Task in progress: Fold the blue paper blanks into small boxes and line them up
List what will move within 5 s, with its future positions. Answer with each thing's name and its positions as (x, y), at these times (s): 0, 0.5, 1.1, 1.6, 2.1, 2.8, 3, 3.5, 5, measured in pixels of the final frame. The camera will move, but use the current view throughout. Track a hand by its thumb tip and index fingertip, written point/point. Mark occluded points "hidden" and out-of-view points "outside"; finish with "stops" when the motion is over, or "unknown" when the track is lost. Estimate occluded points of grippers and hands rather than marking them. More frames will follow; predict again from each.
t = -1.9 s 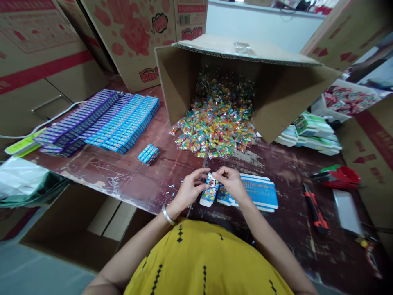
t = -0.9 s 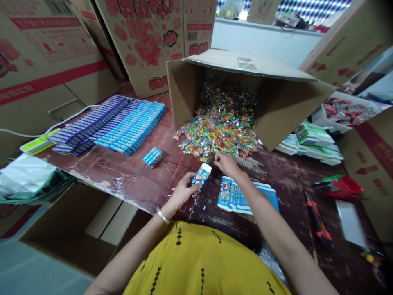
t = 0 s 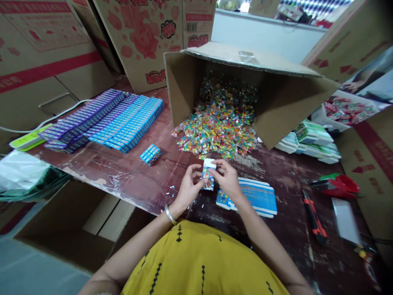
small blue printed paper box: (208, 175) (209, 181) (208, 183) (204, 179) (157, 153) (158, 157) stops
small blue printed paper box: hidden hidden hidden hidden hidden (226, 186) (227, 183) (217, 181) (209, 186)
left hand: (209, 179)/(203, 168) (210, 181)/(205, 172) (210, 184)/(207, 168) (204, 178)/(201, 172) (159, 156)/(153, 154) (224, 203)/(221, 174) (229, 199)/(221, 173) (219, 193)/(222, 181) (210, 185)/(208, 173)
right hand: (210, 170)/(211, 164) (213, 171)/(215, 168) (209, 169)/(212, 174) (200, 191)/(202, 166) (214, 181)/(220, 162) (227, 177)/(226, 175) (230, 169)/(232, 174) (219, 186)/(218, 182) (214, 175)/(216, 175)

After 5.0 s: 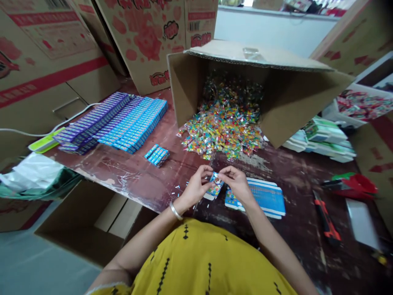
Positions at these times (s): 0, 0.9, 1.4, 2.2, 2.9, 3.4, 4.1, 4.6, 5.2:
small blue printed paper box: (214, 186) (211, 184) (210, 177) (216, 174) (216, 180) (214, 181) (180, 161) (166, 155) (165, 159)
stack of flat blue paper blanks: (257, 197) (257, 197) (257, 197) (257, 197) (257, 197) (257, 197) (257, 197) (252, 194) (246, 193)
left hand: (215, 186)/(213, 173) (209, 179)/(202, 173) (208, 184)/(205, 178) (217, 182)/(214, 173) (216, 180)/(210, 169) (215, 182)/(213, 164) (185, 163)/(182, 164) (170, 157)/(157, 146) (225, 207)/(221, 180)
right hand: (219, 175)/(221, 175) (228, 162)/(231, 156) (235, 150)/(234, 149) (220, 166)/(217, 167) (219, 171)/(222, 167) (216, 167)/(219, 172) (207, 185)/(214, 160) (263, 180)/(275, 167) (233, 183)/(246, 171)

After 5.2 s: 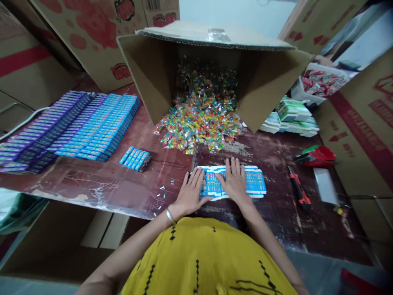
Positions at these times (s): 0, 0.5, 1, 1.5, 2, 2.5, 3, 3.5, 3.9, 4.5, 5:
small blue printed paper box: hidden hidden (188, 176) (188, 176) (192, 176) (196, 171) (202, 179) (199, 177) (197, 175) (195, 183) (194, 184)
stack of flat blue paper blanks: (229, 182) (220, 181) (223, 182) stops
left hand: (211, 198)/(205, 173) (206, 197)/(200, 173) (194, 196)/(188, 175) (193, 193)/(184, 173) (196, 183)/(201, 172) (196, 173)/(197, 169) (200, 184)/(197, 162) (201, 184)/(195, 163) (196, 181)/(191, 161) (194, 182)/(192, 174) (194, 181)/(189, 170)
right hand: (218, 174)/(228, 160) (238, 173)/(251, 160) (200, 170)/(202, 158) (190, 159)/(191, 163) (198, 178)/(194, 169) (200, 170)/(202, 173) (206, 169)/(205, 160) (204, 172)/(203, 161) (203, 172)/(201, 162) (200, 171)/(199, 175) (198, 172)/(196, 173)

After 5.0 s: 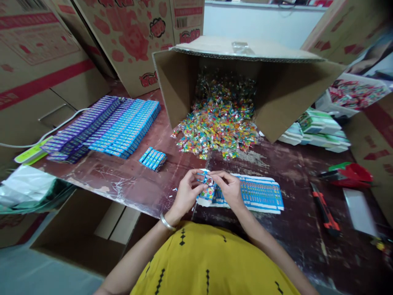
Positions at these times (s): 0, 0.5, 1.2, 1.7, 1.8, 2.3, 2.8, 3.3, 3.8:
small blue printed paper box: (208, 189) (208, 188) (207, 185) (202, 172) (206, 173) (208, 172) (209, 183) (208, 183) (202, 179)
small wrapped candy: hidden hidden (225, 154) (220, 159) (218, 160) hidden hidden hidden hidden
left hand: (208, 186)/(203, 174) (209, 189)/(206, 172) (200, 177)/(193, 174) (203, 180)/(200, 178) (207, 182)/(203, 179) (212, 183)/(203, 166) (211, 184)/(203, 171) (210, 187)/(205, 169) (203, 179)/(198, 171)
right hand: (213, 177)/(211, 179) (212, 173)/(215, 178) (224, 159)/(224, 152) (226, 154)/(227, 151) (222, 156)/(224, 154) (213, 167)/(210, 160) (212, 171)/(215, 167) (209, 169)/(212, 172) (201, 191)/(201, 167)

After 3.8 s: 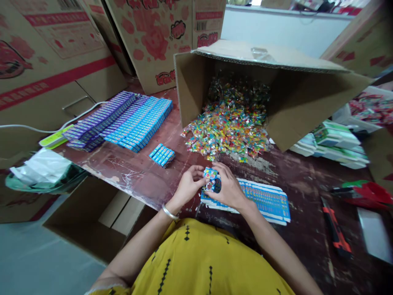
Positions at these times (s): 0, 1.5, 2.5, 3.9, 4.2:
small blue printed paper box: (211, 179) (174, 159) stops
small blue printed paper box: hidden (216, 176) (218, 179) (215, 190) (215, 185)
left hand: (210, 180)/(205, 171) (221, 188)/(216, 170) (219, 185)/(213, 166) (216, 187)/(215, 175) (213, 181)/(206, 176)
right hand: (207, 191)/(209, 168) (222, 170)/(218, 169) (223, 178)/(226, 168) (218, 177)/(219, 182) (236, 163)/(233, 163)

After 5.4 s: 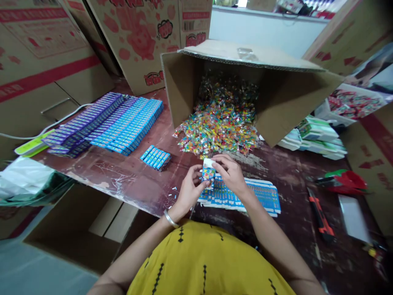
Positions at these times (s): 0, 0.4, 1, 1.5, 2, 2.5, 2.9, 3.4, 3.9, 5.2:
small blue printed paper box: (208, 174) (209, 179) (210, 180) (202, 177) (170, 159) (169, 163) stops
small blue printed paper box: hidden hidden hidden hidden (203, 186) (203, 182) (209, 174) (208, 178) (213, 179) (210, 187)
left hand: (210, 182)/(205, 168) (214, 186)/(208, 173) (211, 188)/(208, 168) (204, 180)/(199, 173) (176, 163)/(168, 159) (205, 195)/(198, 175) (216, 187)/(210, 168) (212, 182)/(214, 183) (214, 184)/(208, 165) (210, 183)/(206, 173)
right hand: (215, 165)/(212, 163) (213, 172)/(214, 172) (211, 168)/(215, 173) (200, 192)/(202, 166) (221, 174)/(220, 163) (207, 170)/(205, 170) (217, 169)/(213, 168) (216, 178)/(218, 171) (218, 175)/(220, 165) (217, 175)/(217, 169)

